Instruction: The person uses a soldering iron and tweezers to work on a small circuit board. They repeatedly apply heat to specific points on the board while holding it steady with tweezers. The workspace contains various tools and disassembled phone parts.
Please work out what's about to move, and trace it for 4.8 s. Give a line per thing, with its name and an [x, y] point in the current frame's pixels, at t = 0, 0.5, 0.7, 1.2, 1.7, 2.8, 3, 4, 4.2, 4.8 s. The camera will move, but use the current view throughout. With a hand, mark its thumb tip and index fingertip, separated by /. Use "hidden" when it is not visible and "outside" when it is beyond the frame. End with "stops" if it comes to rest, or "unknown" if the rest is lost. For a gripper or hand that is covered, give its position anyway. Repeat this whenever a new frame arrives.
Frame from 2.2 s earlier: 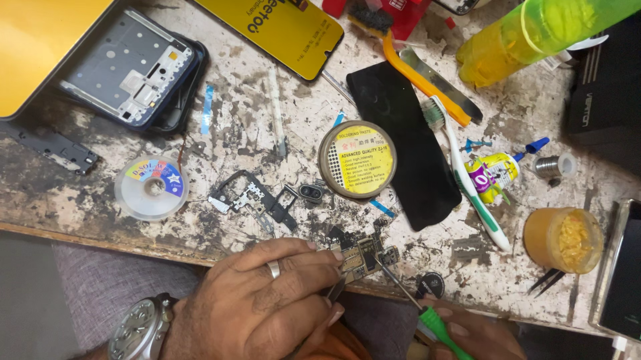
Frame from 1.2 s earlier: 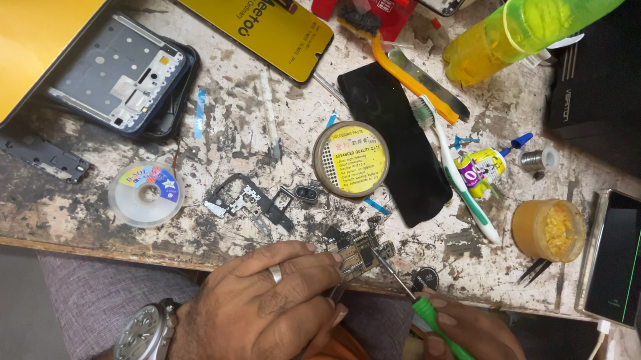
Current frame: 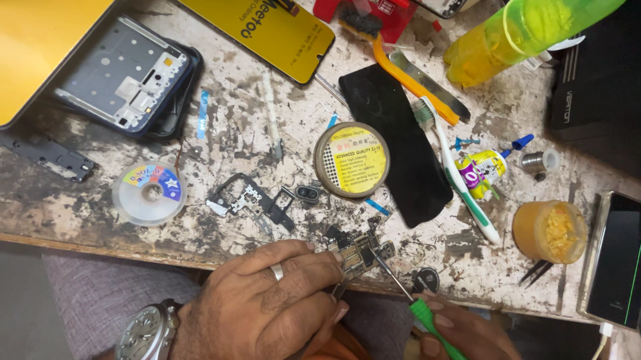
green-handled soldering iron: [423, 313] [417, 310] [416, 307] [415, 310] [414, 310] [414, 306] [417, 311] [409, 310] stops
right hand: [430, 319]/[417, 305] [436, 322]/[427, 306] [432, 328]/[433, 308] [432, 328]/[441, 312] [423, 335]/[425, 308] [420, 326]/[432, 310] [421, 329]/[426, 312] [420, 324]/[432, 312] [415, 336]/[413, 314] [417, 326]/[430, 314]

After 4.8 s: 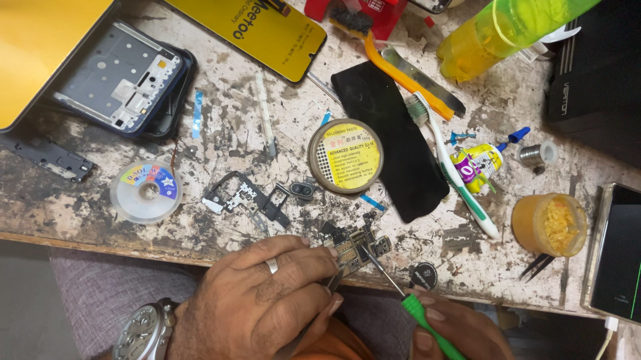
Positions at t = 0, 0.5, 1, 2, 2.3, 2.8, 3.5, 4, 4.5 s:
green-handled soldering iron: [415, 309] [411, 304] [414, 309] [409, 308] [423, 309] [426, 303] [423, 307] [413, 307] [398, 300]
silver metal tweezers: [335, 283] [334, 282] [334, 282] [334, 282] [333, 282] [327, 287] [318, 291] [305, 296] [303, 298]
left hand: [338, 307]/[319, 295] [336, 309]/[318, 296] [337, 307]/[318, 298] [339, 306]/[318, 296] [337, 305]/[317, 297] [339, 293]/[327, 282] [337, 281]/[332, 267] [327, 278]/[319, 276] [325, 284]/[315, 278]
right hand: [423, 324]/[436, 311] [423, 315]/[437, 301] [426, 334]/[438, 314] [414, 326]/[429, 314] [439, 315]/[427, 294] [447, 310]/[430, 296] [445, 311]/[432, 295] [423, 332]/[432, 310] [407, 310]/[417, 296]

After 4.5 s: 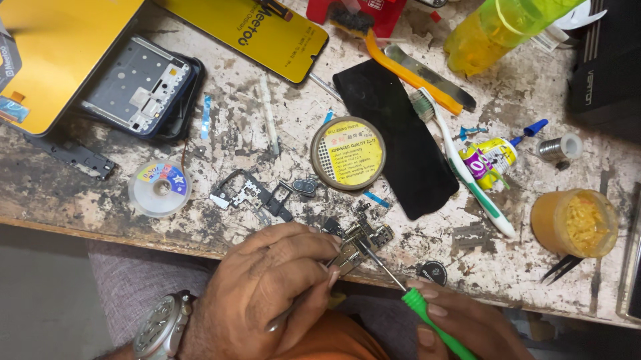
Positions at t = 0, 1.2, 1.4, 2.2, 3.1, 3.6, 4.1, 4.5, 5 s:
green-handled soldering iron: [418, 304] [439, 304] [439, 305] [422, 304] [414, 297] [415, 294] [415, 293] [414, 293] [428, 293]
silver metal tweezers: [309, 290] [317, 282] [325, 287] [314, 284] [312, 282] [306, 279] [305, 276] [306, 275] [265, 269]
left hand: [333, 280]/[318, 270] [338, 280]/[325, 260] [343, 284]/[333, 268] [337, 277]/[326, 260] [336, 276]/[326, 260] [332, 273]/[320, 258] [330, 270]/[317, 258] [329, 272]/[316, 257] [293, 265]/[272, 247]
right hand: [428, 315]/[436, 300] [463, 325]/[455, 307] [459, 326]/[467, 307] [432, 319]/[442, 303] [417, 315]/[426, 298] [422, 312]/[428, 296] [418, 310]/[424, 293] [419, 309]/[425, 295] [438, 306]/[450, 293]

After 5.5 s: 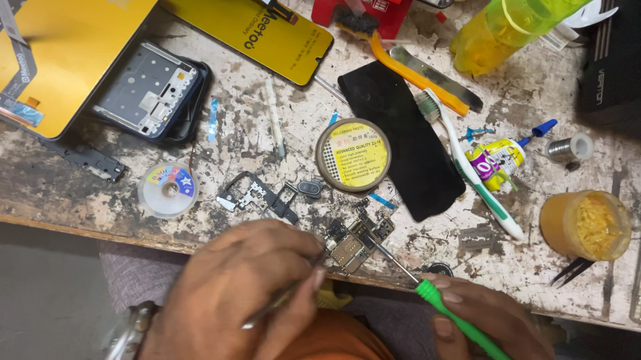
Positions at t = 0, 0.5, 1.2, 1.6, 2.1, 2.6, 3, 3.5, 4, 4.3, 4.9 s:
green-handled soldering iron: [431, 294] [425, 294] [429, 298] [431, 300] [434, 309] [428, 271] [426, 254] [479, 271] [464, 333] [459, 335] [458, 329]
silver metal tweezers: [287, 291] [313, 296] [307, 296] [309, 297] [322, 276] [318, 279] [286, 296] [288, 298] [341, 269] [346, 270] [345, 272]
small phone circuit board: [358, 240] [357, 241] [350, 239] [352, 238] [357, 236] [360, 238] [354, 241] [363, 237] [365, 228] [369, 232] [370, 233]
left hand: [322, 277]/[302, 268] [333, 293]/[321, 280] [328, 291]/[314, 277] [332, 287]/[316, 275] [334, 283]/[315, 276] [328, 294]/[305, 295] [308, 292]/[286, 284] [331, 290]/[307, 280] [353, 277]/[328, 275] [356, 279]/[330, 279] [356, 282]/[334, 279]
right hand: [435, 306]/[446, 295] [432, 306]/[441, 293] [437, 317]/[445, 300] [443, 331]/[447, 304] [441, 336]/[453, 313] [437, 299]/[444, 277] [451, 273]/[449, 258] [493, 295]/[500, 278] [497, 338]/[484, 326] [481, 343]/[475, 329] [476, 325]/[469, 327]

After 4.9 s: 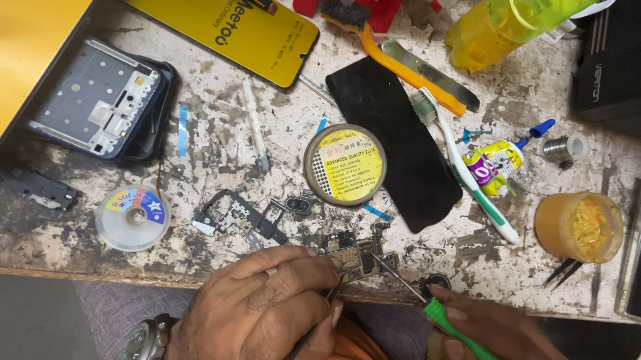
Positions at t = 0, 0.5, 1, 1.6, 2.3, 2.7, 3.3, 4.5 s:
green-handled soldering iron: [438, 313] [437, 312] [436, 313] [433, 312] [432, 309] [435, 305] [434, 306] [449, 291]
silver metal tweezers: [332, 296] [330, 294] [329, 295] [330, 296] [328, 293] [327, 292] [327, 292] [319, 336]
left hand: [344, 306]/[319, 307] [344, 306]/[317, 304] [344, 304]/[316, 301] [343, 305]/[315, 303] [340, 308]/[315, 302] [339, 304]/[314, 302] [338, 302]/[313, 301] [348, 312]/[342, 304]
right hand: [455, 310]/[447, 310] [461, 337]/[456, 316] [456, 333]/[455, 313] [449, 317]/[437, 311] [447, 340]/[443, 307] [453, 321]/[453, 303] [452, 321]/[449, 301] [464, 299]/[473, 288]

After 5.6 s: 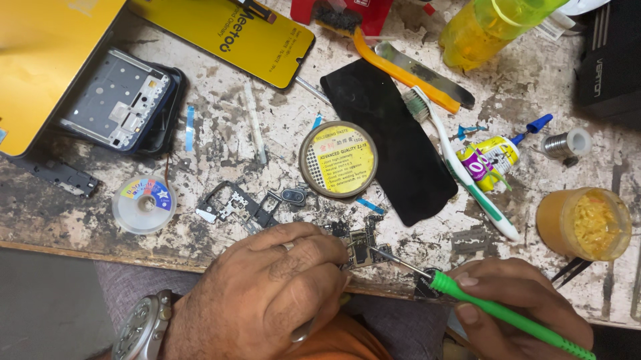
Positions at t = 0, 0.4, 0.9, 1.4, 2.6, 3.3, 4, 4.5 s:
silver metal tweezers: [311, 320] [303, 323] [294, 323] stops
left hand: [346, 296]/[332, 281] [338, 299]/[321, 288] [334, 298]/[313, 290] [334, 299]/[315, 287] [327, 302]/[317, 287] [325, 305]/[320, 289] [328, 308]/[322, 288] [326, 312]/[318, 289]

